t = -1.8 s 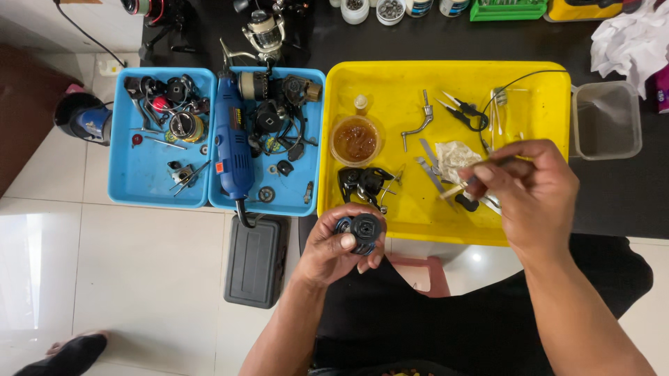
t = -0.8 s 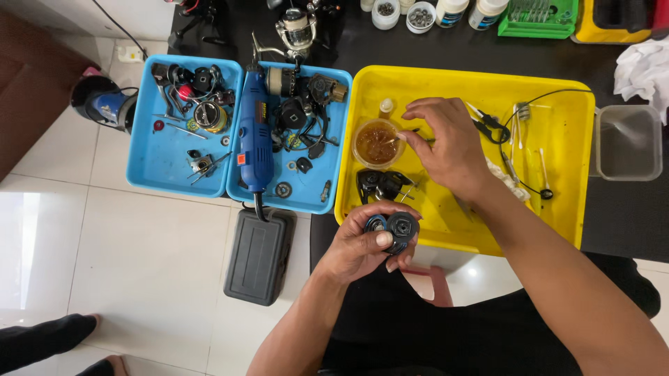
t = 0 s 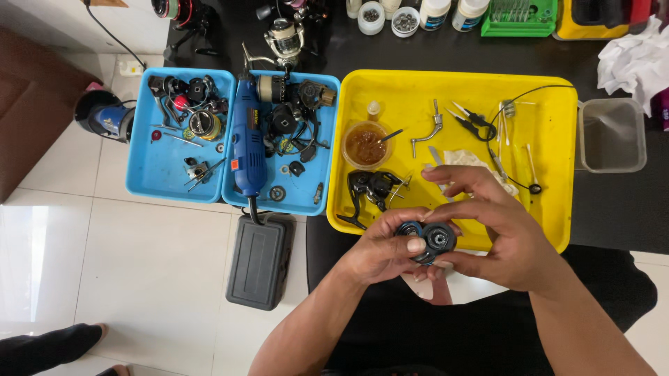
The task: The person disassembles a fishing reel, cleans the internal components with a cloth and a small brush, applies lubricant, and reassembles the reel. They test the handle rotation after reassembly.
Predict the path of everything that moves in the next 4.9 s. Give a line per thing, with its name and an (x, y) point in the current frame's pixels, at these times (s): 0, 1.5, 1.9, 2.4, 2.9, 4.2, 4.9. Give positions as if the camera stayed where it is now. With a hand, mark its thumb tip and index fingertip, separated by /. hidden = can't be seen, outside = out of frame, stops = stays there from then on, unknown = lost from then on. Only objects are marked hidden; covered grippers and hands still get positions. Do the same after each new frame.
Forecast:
black and blue reel spool: (411, 234) (359, 244) (349, 230) (399, 250) (414, 251) (404, 174) (507, 215)
round black drag knob: (439, 238) (421, 189) stops
black fishing reel body: (371, 189) (371, 189) (371, 189) (371, 189) (371, 189) (372, 196) (422, 223)
left hand: (419, 244)/(438, 221) (380, 256)/(363, 234) (370, 240)/(351, 217) (420, 266)/(400, 234) (430, 267)/(420, 233) (362, 236)/(362, 224) (384, 196)/(388, 160)
right hand: (437, 259)/(428, 216) (426, 202)/(422, 181) (423, 231)/(422, 197) (420, 261)/(402, 224) (414, 266)/(419, 232) (397, 194)/(394, 163) (496, 243)/(510, 192)

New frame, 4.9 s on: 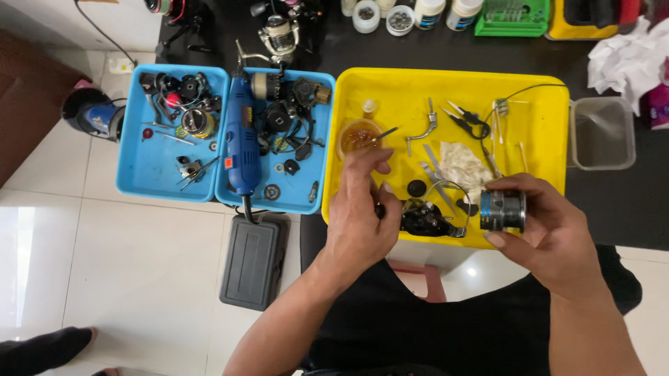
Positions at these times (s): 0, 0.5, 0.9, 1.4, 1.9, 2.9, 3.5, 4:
black and blue reel spool: (503, 210) (503, 226) (486, 231) (469, 235) (463, 242) (460, 245) (463, 242) (456, 239)
black fishing reel body: (420, 218) (465, 227) (452, 228) (437, 227) (434, 229) stops
left hand: (382, 191)/(386, 154) (430, 194)/(445, 153) (417, 203)/(419, 169) (397, 208)/(395, 183) (393, 210)/(392, 185) (387, 216)/(383, 191) (395, 216)/(393, 191) (401, 212)/(406, 171)
right hand: (492, 237)/(506, 187) (501, 252)/(498, 206) (476, 257)/(480, 210) (454, 256)/(478, 219) (442, 269)/(485, 226) (435, 263)/(496, 251) (450, 265)/(490, 244) (452, 268)/(473, 221)

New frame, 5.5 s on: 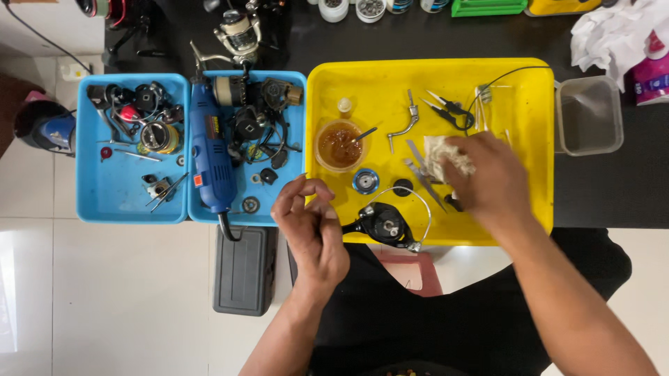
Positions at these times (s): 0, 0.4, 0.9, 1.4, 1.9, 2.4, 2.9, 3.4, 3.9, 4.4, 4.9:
black fishing reel body: (382, 225) (422, 209) (419, 199) (417, 201) (431, 220) (433, 234) (429, 227) (427, 229) (425, 231) (423, 232) (418, 234)
small metal gear bushing: (484, 93) (473, 97) (460, 102) (467, 175) (469, 226) (469, 244) (469, 234) (456, 240) (455, 240) (449, 242) (438, 244)
left hand: (322, 209)/(299, 180) (365, 194)/(348, 159) (361, 186)/(353, 160) (364, 191)/(357, 154) (374, 203)/(365, 164) (374, 203)/(372, 157) (365, 218)/(351, 184) (361, 223)/(345, 193) (371, 224)/(356, 194) (374, 224)/(359, 196) (368, 226)/(363, 191)
right hand: (441, 163)/(448, 142) (472, 116)/(468, 110) (461, 109)/(465, 97) (471, 196)/(476, 170) (472, 231)/(469, 205) (472, 244)/(465, 223) (465, 237)/(480, 219) (456, 248)/(481, 212) (459, 240)/(460, 223) (463, 235)/(469, 236) (464, 248)/(461, 240)

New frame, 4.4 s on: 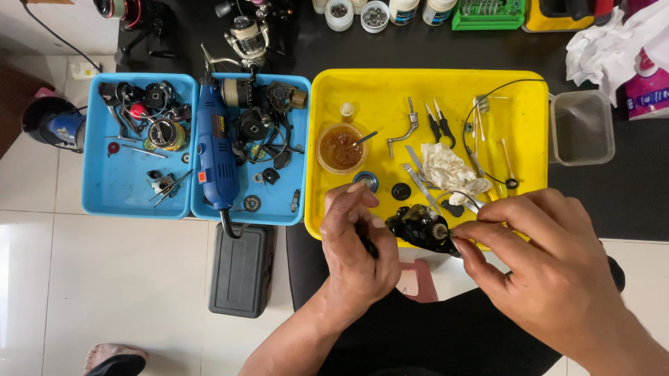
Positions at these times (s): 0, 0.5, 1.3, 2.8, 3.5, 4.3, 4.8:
small thin brush: (365, 139) (365, 139) (365, 139) (365, 139) (367, 191) (373, 205) (369, 199)
black fishing reel body: (418, 228) (413, 230) (360, 217) (319, 201) (331, 204) stops
small metal gear bushing: (440, 232) (433, 235) (369, 219) (327, 200) (343, 206) stops
left hand: (371, 220)/(358, 191) (365, 222)/(362, 186) (298, 225)/(270, 179) (271, 205)/(237, 175) (283, 207)/(253, 175) stops
right hand: (457, 233)/(462, 234) (457, 245)/(454, 237) (470, 197)/(476, 168) (356, 137)/(356, 136) (394, 180)/(387, 179) (394, 206)/(385, 204) (393, 201)/(384, 198)

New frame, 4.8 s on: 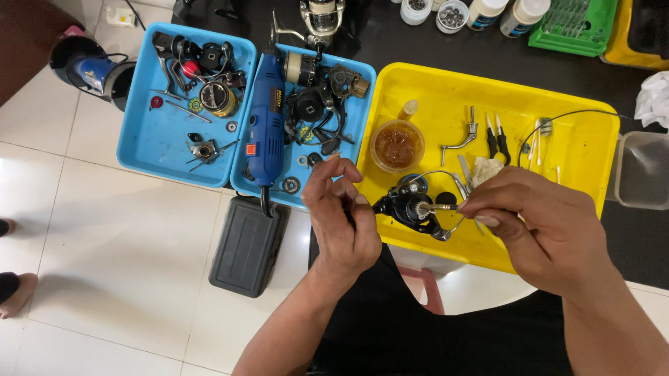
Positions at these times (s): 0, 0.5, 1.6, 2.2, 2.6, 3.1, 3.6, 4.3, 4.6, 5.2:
small thin brush: (452, 207) (442, 208) (424, 140) stops
black and blue reel spool: (413, 185) (413, 185) (413, 185) (415, 187) (517, 187) (551, 185) (494, 194) (411, 218) (424, 218) (461, 214)
black fishing reel body: (406, 207) (399, 200) (362, 199) (371, 210) (423, 209) (516, 208) (478, 212) (383, 228) (405, 234) (446, 227)
small metal gear bushing: (422, 210) (414, 202) (370, 199) (381, 209) (445, 210) hidden hidden hidden hidden hidden
left hand: (353, 200)/(336, 161) (345, 199)/(329, 159) (307, 200)/(272, 161) (319, 207)/(290, 172) (392, 201)/(382, 137) (480, 189)/(503, 101) (443, 189)/(443, 102) (333, 221)/(301, 159) (373, 226)/(348, 169) (411, 207)/(415, 159)
right hand: (482, 213)/(467, 208) (468, 219)/(454, 211) (437, 159)/(453, 142) (411, 207)/(422, 172) (548, 184)/(522, 159) (584, 193)/(559, 152) (515, 222)/(520, 165) (427, 258)/(419, 194) (423, 234)/(447, 210) (465, 239)/(485, 205)

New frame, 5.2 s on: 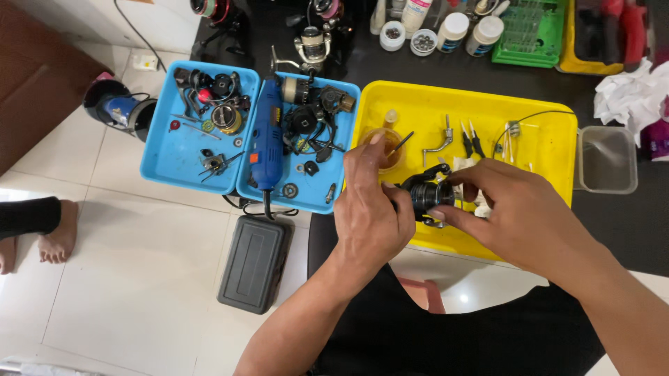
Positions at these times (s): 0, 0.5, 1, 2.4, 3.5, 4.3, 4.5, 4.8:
black and blue reel spool: (433, 196) (450, 204) (460, 193) (404, 199) (435, 203) (433, 213) (428, 222) (433, 214)
round black drag knob: hidden hidden hidden (426, 193) (458, 204) (452, 213) (447, 218) (455, 218)
black fishing reel body: (411, 196) (424, 202) (433, 197) (384, 202) (415, 203) (411, 214) (407, 223) (412, 216)
left hand: (384, 186)/(378, 139) (383, 185)/(367, 131) (409, 172)/(377, 115) (361, 159)/(394, 151) (406, 174)/(417, 156) (403, 170)/(421, 160) (410, 168)/(430, 170) (409, 175)/(419, 154)
right hand: (436, 216)/(453, 187) (510, 185)/(466, 145) (416, 231)/(435, 163) (433, 206)/(435, 192) (468, 214)/(450, 188) (454, 237)/(446, 204) (454, 239)/(439, 217) (455, 237)/(452, 210)

